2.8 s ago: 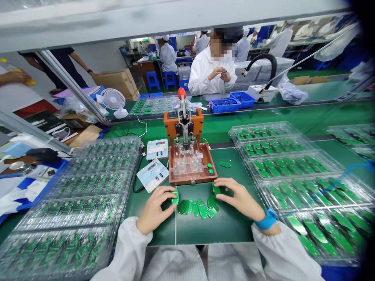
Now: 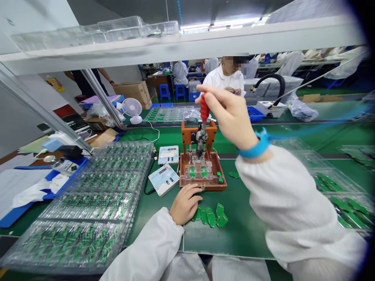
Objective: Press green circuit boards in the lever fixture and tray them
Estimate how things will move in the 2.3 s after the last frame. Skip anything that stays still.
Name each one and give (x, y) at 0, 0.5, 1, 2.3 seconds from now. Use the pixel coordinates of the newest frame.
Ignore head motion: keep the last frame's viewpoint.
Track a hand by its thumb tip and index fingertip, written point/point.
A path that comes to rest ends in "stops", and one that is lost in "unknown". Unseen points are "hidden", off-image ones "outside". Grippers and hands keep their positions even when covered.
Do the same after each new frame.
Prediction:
red-handled fixture lever: (204, 107) (202, 145) stops
left hand: (196, 200)/(203, 201) (196, 200)/(204, 200) (187, 184)/(188, 185) (167, 184)/(168, 159)
right hand: (204, 95)/(194, 91) (206, 161)/(196, 151) (201, 165)/(196, 154) (200, 165)/(197, 154)

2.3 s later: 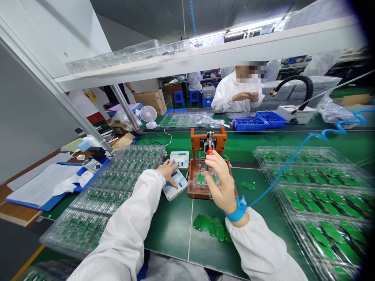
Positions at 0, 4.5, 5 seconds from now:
red-handled fixture lever: (210, 153) (211, 158) (212, 118)
right hand: (208, 173)/(204, 161) (210, 168)/(204, 158) (213, 107)/(205, 100)

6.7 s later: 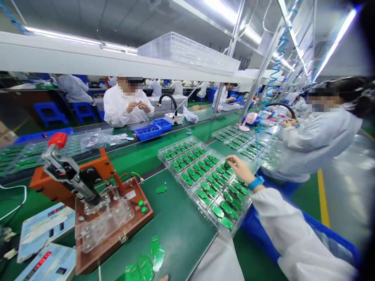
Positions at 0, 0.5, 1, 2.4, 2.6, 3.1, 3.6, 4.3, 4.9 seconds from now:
red-handled fixture lever: (57, 141) (57, 141) (57, 141) (57, 141) (57, 141) (57, 141) (57, 141) (27, 224) (57, 211)
right hand: (224, 161)/(223, 162) (227, 160)/(227, 158) (209, 165)/(211, 163) (118, 226)/(116, 218) (119, 227)/(118, 219) (119, 227)/(116, 221) (78, 138)/(82, 133) (59, 221)/outside (84, 228)/(38, 241)

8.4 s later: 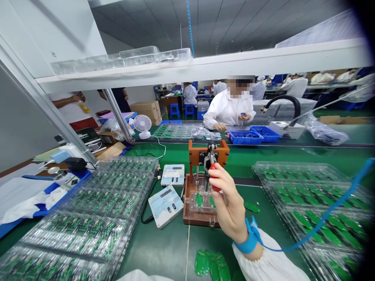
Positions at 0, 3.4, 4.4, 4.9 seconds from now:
red-handled fixture lever: (215, 176) (211, 125) stops
green oval circuit board: (212, 202) (212, 202) (279, 274) outside
right hand: (212, 192)/(208, 181) (235, 166)/(230, 161) (273, 260)/(266, 250) outside

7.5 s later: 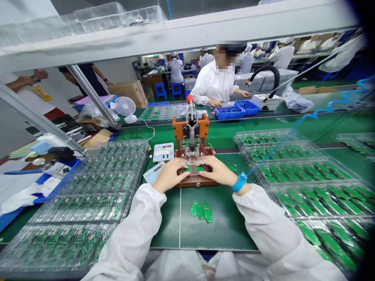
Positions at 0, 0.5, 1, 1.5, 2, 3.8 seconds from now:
red-handled fixture lever: (190, 99) (190, 99) (190, 95) (191, 139) (192, 139) (195, 138)
left hand: (189, 172)/(188, 169) (197, 193)/(200, 189) (202, 200)/(206, 197) (201, 198)/(207, 197) (187, 185)/(188, 181) (167, 174)/(166, 160)
right hand: (200, 172)/(196, 166) (216, 145)/(212, 140) (183, 81)/(178, 81) (195, 154)/(183, 144) (194, 158)/(186, 147) (195, 159)/(187, 148)

